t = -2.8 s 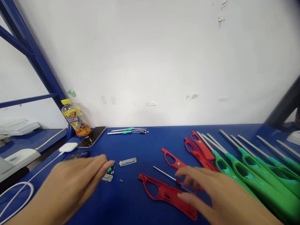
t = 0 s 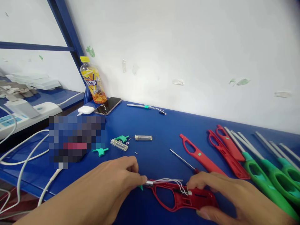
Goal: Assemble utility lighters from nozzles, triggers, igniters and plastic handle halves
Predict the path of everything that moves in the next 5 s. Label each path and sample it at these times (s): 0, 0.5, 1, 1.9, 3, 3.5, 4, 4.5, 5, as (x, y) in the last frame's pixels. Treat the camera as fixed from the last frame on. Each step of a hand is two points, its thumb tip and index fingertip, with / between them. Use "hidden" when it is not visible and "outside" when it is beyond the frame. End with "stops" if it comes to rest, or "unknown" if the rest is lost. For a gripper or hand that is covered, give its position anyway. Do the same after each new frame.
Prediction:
red plastic handle half: (184, 198) (181, 198) (181, 199) (181, 202) hidden hidden hidden (181, 203) (181, 205)
metal nozzle with green collar and wired igniter: (142, 184) (142, 185) (142, 184) (143, 185) hidden hidden hidden (107, 175) (107, 175)
green plastic trigger: (122, 139) (122, 139) (122, 139) (122, 139) (122, 139) (125, 138) (161, 185) (171, 194) (172, 194)

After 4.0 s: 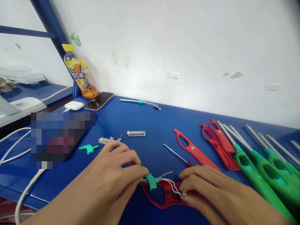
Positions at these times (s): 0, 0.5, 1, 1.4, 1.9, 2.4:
green plastic trigger: (152, 181) (163, 189) (164, 189) (165, 189) (166, 190) (167, 192)
left hand: (133, 169)/(149, 182) (144, 180)/(153, 195) (147, 175)/(152, 194) (148, 176)/(153, 195) (139, 178)/(156, 191) (143, 179)/(160, 190)

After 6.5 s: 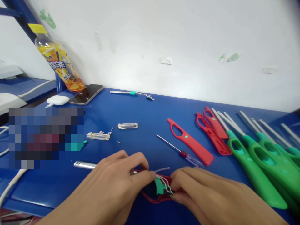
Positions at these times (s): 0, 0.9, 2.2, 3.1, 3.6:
red plastic handle half: (165, 192) (165, 186) (164, 186) (166, 185) (167, 184)
metal nozzle with green collar and wired igniter: (88, 166) (95, 159) (101, 159) (109, 161) (111, 160)
left hand: (131, 171)/(156, 183) (158, 173)/(155, 180) (153, 172)/(151, 183) (146, 176)/(151, 188) (134, 187)/(150, 187)

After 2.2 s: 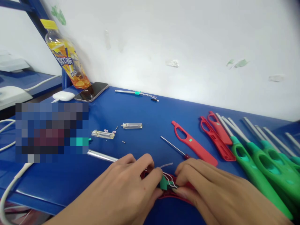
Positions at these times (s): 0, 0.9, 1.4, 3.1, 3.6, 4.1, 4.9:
metal nozzle with green collar and wired igniter: (107, 157) (113, 160) (115, 159) (119, 163) stops
clear plastic fuel tank: (132, 126) (132, 126) (132, 126) (133, 130) (134, 132) (161, 158) (139, 153)
left hand: (158, 174)/(155, 185) (150, 177)/(154, 189) (137, 188)/(152, 188) (132, 139)/(136, 144) (135, 142)/(137, 147) (149, 173)/(163, 159) (112, 126)/(121, 125)

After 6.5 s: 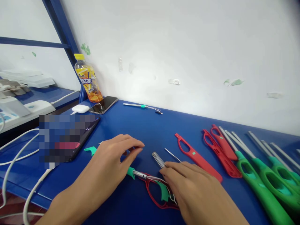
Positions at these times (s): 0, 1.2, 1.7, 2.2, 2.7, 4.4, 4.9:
metal nozzle with green collar and wired igniter: (131, 172) (131, 172) (131, 172) (131, 172) (131, 172) (131, 172) (103, 158)
clear plastic fuel tank: (159, 161) hidden (170, 173) (170, 171) (165, 173) (188, 187) (188, 186)
small white valve lever: hidden (153, 161) (154, 163) (157, 165) (157, 169) (178, 186) (178, 186)
left hand: (139, 147)/(146, 149) (150, 156)/(159, 156) (156, 156)/(155, 160) (158, 160)/(157, 168) (164, 172)/(151, 169) unknown

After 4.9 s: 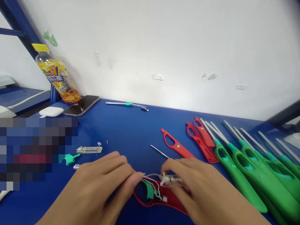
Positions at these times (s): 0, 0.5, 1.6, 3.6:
red plastic handle half: (163, 196) (162, 197) (163, 207) (162, 201)
metal nozzle with green collar and wired igniter: (78, 167) (128, 176) (116, 174) (87, 178)
left hand: (137, 176)/(138, 191) (126, 170)/(137, 180) (110, 175)/(134, 186) (145, 174)/(159, 177)
right hand: (173, 177)/(166, 187) (174, 174)/(163, 180) (168, 176)/(165, 189) (169, 179)/(162, 185)

